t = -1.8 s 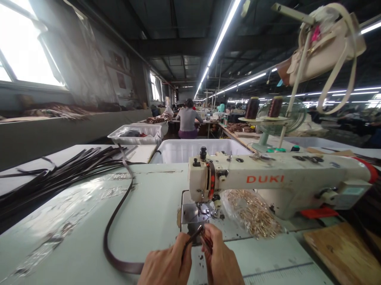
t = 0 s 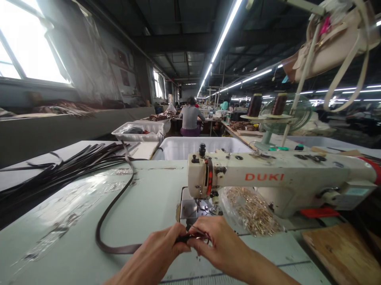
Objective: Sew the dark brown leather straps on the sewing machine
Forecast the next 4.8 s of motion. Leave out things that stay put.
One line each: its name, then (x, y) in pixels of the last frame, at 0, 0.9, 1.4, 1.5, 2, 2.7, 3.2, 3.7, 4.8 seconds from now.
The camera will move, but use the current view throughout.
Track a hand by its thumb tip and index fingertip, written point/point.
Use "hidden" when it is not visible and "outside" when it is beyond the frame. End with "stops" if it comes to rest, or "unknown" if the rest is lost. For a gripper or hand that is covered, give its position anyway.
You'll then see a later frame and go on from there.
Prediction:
dark brown leather strap with metal clasp: (98, 234) (115, 207) (127, 198) (128, 198) (142, 187) (141, 186) (143, 185) (142, 187) (143, 181)
left hand: (185, 242)/(184, 247) (192, 213)/(193, 214) (191, 220)/(197, 217) (193, 218)/(198, 215) (194, 212)/(199, 213) (194, 212)/(199, 214) (191, 213)/(202, 207) (193, 208)/(198, 210) (194, 208)/(197, 211)
right hand: (191, 242)/(193, 245) (203, 224)/(199, 223) (208, 224)/(200, 222) (208, 226)/(200, 221) (207, 225)/(202, 221) (211, 224)/(202, 218) (207, 217)/(209, 218) (210, 213)/(205, 213) (195, 215)/(194, 218)

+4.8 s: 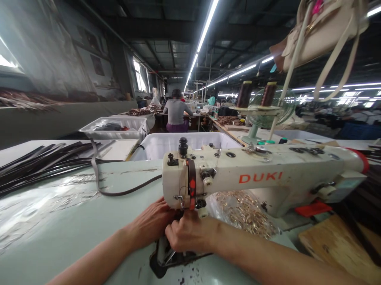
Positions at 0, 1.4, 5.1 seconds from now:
dark brown leather strap with metal clasp: (104, 193) (29, 223) (18, 238)
right hand: (178, 230)/(178, 233) (197, 216)/(195, 220) unknown

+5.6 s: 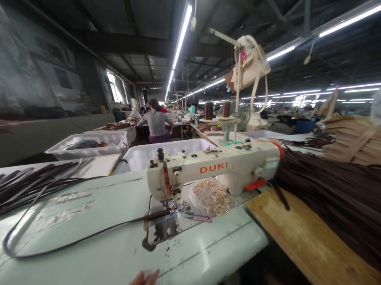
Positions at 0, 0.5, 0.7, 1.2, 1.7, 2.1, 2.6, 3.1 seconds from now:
dark brown leather strap with metal clasp: (12, 255) (12, 255) (10, 256) (10, 255) (17, 258) (11, 258) (13, 257) (8, 262)
red-handled screwdriver: hidden (315, 263) (174, 175) (162, 176) (168, 170) (168, 173) hidden hidden

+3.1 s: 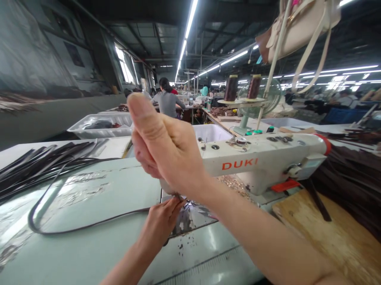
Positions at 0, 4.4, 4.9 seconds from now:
dark brown leather strap with metal clasp: (37, 231) (156, 199) (156, 199)

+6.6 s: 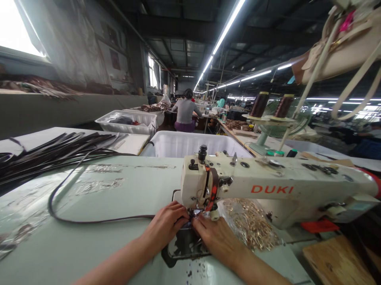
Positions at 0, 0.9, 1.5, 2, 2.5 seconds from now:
dark brown leather strap with metal clasp: (57, 218) (57, 219) (58, 217) (67, 222) (104, 205)
left hand: (188, 219)/(190, 223) (187, 217)/(191, 223) (186, 216)/(189, 220) (186, 216)/(187, 218) (182, 232)/(190, 228)
right hand: (202, 228)/(195, 227) (203, 214)/(201, 218) (206, 214)/(202, 221) (207, 217)/(203, 221) unknown

